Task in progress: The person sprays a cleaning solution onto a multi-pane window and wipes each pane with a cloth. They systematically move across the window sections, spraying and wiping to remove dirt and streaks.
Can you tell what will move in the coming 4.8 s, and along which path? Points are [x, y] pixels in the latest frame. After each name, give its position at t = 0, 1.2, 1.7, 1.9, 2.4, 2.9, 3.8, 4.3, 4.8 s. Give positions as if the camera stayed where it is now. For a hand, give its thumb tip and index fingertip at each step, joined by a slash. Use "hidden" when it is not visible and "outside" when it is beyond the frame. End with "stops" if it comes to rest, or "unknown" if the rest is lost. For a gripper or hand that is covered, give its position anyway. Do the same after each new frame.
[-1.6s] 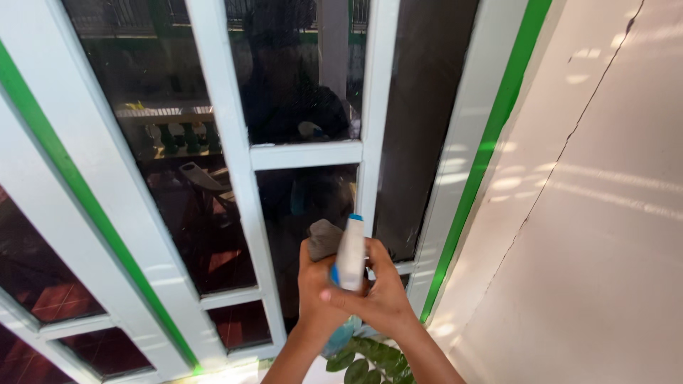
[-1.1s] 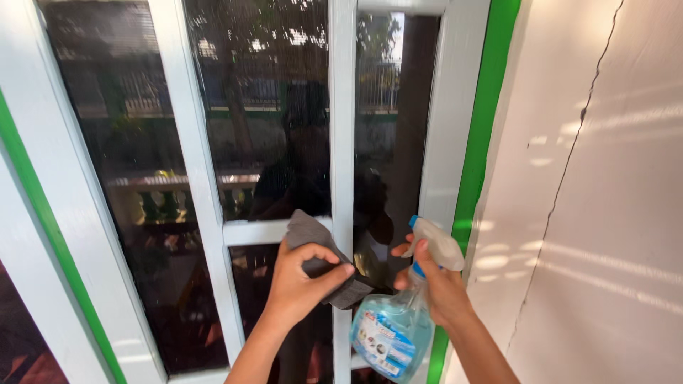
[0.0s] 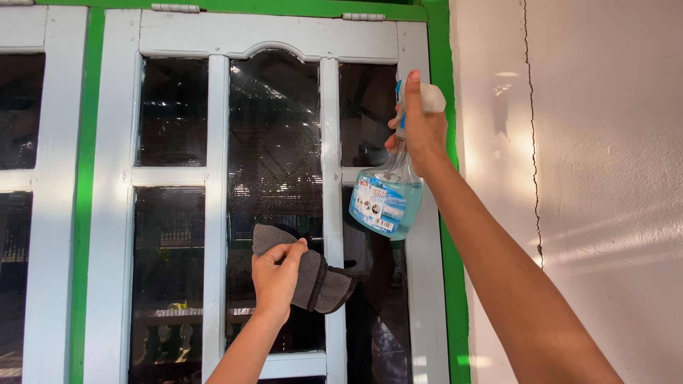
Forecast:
spray bottle of blue glass cleaner: [393, 176] [386, 289] [363, 268] [362, 262] [321, 228] [324, 222] [338, 215] stops
gray cleaning cloth: [305, 272] [363, 224] [396, 263] [401, 252] [404, 93] [374, 123] [375, 131] [369, 104] [381, 131]
left hand: [304, 242]/[306, 254] [409, 272]/[385, 226] [366, 229]/[371, 231] [358, 219]/[363, 223] [319, 190]/[325, 184] [320, 189]/[332, 180] [335, 180]/[343, 177] stops
right hand: [414, 73]/[399, 105] [373, 200]/[370, 200] [372, 222]/[362, 206] [367, 215]/[366, 196] [400, 98]/[415, 74] [349, 131]/[348, 105] [351, 141]/[352, 109] [345, 100]/[351, 73] [362, 145]/[360, 118]

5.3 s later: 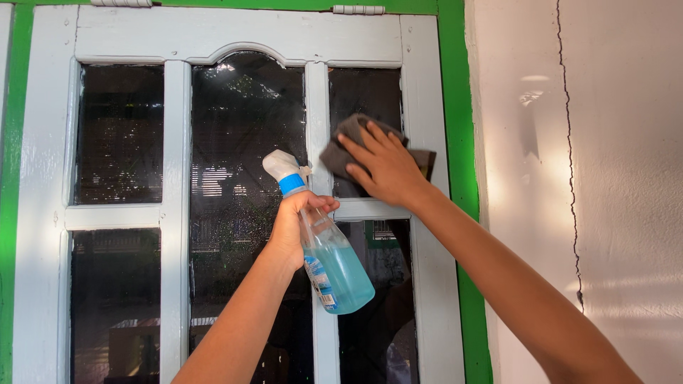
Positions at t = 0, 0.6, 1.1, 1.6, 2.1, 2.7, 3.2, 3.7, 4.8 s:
spray bottle of blue glass cleaner: [324, 243] [321, 244] [329, 250] [318, 248] [318, 274] [298, 305] outside outside outside
gray cleaning cloth: [370, 153] [362, 110] [374, 175] [374, 118] [355, 217] [341, 212] [335, 351] [316, 376] outside
left hand: [316, 203]/[324, 202] [313, 203]/[319, 203] [320, 207]/[320, 208] [309, 206]/[308, 207] [307, 232]/[310, 231] [286, 261]/[293, 262] [282, 364]/[294, 365] outside outside
right hand: [349, 170]/[342, 137] [333, 127]/[335, 93] [363, 200]/[349, 166] [350, 120]/[372, 86] [337, 200]/[346, 187] [349, 197]/[343, 200] [318, 319]/[328, 292] outside/[329, 339] [421, 295]/[395, 294]

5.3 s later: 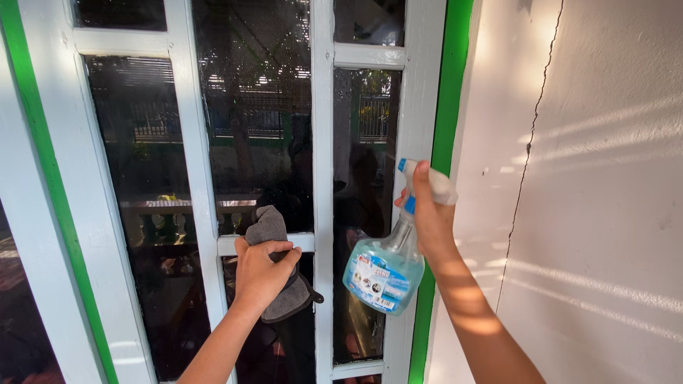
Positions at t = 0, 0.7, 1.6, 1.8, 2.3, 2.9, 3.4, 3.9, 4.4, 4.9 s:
spray bottle of blue glass cleaner: [392, 254] [408, 310] outside outside outside [352, 346] [320, 267] [308, 258] [308, 264] [310, 267]
gray cleaning cloth: [277, 263] [281, 293] [276, 334] [287, 343] [346, 333] [370, 301] [408, 118] [357, 98] [359, 209] [364, 102]
left hand: [299, 253]/[290, 247] [302, 286]/[295, 277] [301, 345]/[290, 333] [316, 359]/[300, 341] outside/[364, 343] [357, 296]/[350, 274] [311, 220]/[304, 208] [302, 215]/[303, 209] [301, 224]/[303, 221] [304, 230]/[309, 232]
right hand: [423, 163]/[406, 173] [424, 229]/[412, 223] [393, 342]/[403, 321] [388, 347]/[399, 327] [337, 347]/[368, 300] [364, 294]/[360, 274] [386, 124]/[404, 100] [312, 121]/[320, 83] [334, 234]/[327, 208] [326, 120]/[331, 85]

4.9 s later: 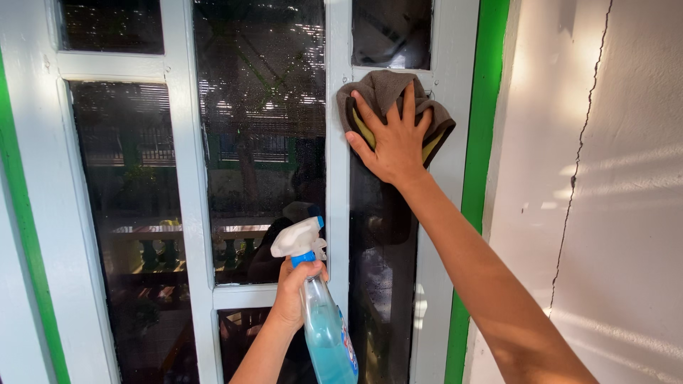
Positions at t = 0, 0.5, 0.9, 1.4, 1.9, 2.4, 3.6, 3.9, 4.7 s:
spray bottle of blue glass cleaner: [321, 311] [322, 348] [321, 380] outside outside outside outside outside outside
gray cleaning cloth: [393, 115] [387, 239] [389, 302] [393, 248] [379, 373] outside outside outside outside
left hand: [316, 265]/[321, 267] [316, 295]/[322, 269] [317, 328]/[321, 292] [316, 361]/[322, 319] outside/[324, 346] outside/[325, 360] outside outside outside
right hand: [346, 135]/[354, 95] [345, 260]/[357, 222] [348, 322]/[358, 287] [348, 266]/[360, 232] outside/[349, 362] outside outside outside outside

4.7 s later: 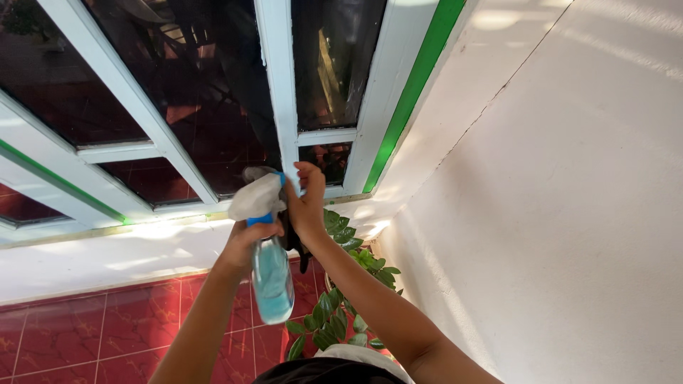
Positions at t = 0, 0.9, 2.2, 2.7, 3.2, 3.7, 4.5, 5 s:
spray bottle of blue glass cleaner: [268, 256] [337, 245] [320, 256] [323, 261] [283, 247] [274, 256] stops
gray cleaning cloth: [292, 219] [262, 213] [299, 226] [340, 226] [377, 164] [342, 169] [347, 172] [319, 179]
left hand: [271, 228]/[275, 209] [297, 251]/[285, 233] [325, 266]/[318, 238] [334, 251]/[324, 207] [292, 235]/[275, 203] [281, 247]/[266, 220] [281, 247]/[258, 211] [280, 245]/[255, 209]
right hand: [290, 178]/[295, 171] [335, 225]/[337, 210] [291, 249]/[314, 219] [333, 235]/[325, 215] [365, 165]/[388, 166] [325, 169]/[343, 163] [329, 174]/[346, 165] [304, 189]/[307, 174]

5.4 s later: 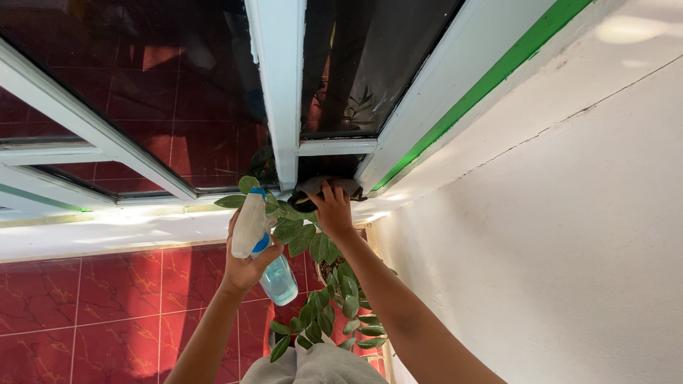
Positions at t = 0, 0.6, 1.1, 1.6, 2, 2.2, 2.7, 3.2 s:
spray bottle of blue glass cleaner: [267, 256] [274, 256] [273, 259] [267, 263] [272, 262] [275, 261] [277, 268] [283, 266]
gray cleaning cloth: [326, 192] [329, 173] [345, 169] [339, 183] [328, 169] [327, 162] [371, 163] [363, 202]
left hand: [279, 248]/[255, 205] [284, 250]/[263, 206] [283, 252]/[262, 207] [278, 258]/[260, 214] [284, 257]/[264, 212] [286, 258]/[265, 212] [290, 262]/[270, 215] [297, 261]/[294, 233]
right hand: [318, 209]/[309, 191] [315, 183]/[312, 163] [326, 172]/[354, 161] [333, 177]/[339, 181] [346, 157]/[334, 145] [347, 151]/[334, 138] [390, 169]/[372, 158] [382, 188]/[365, 177]

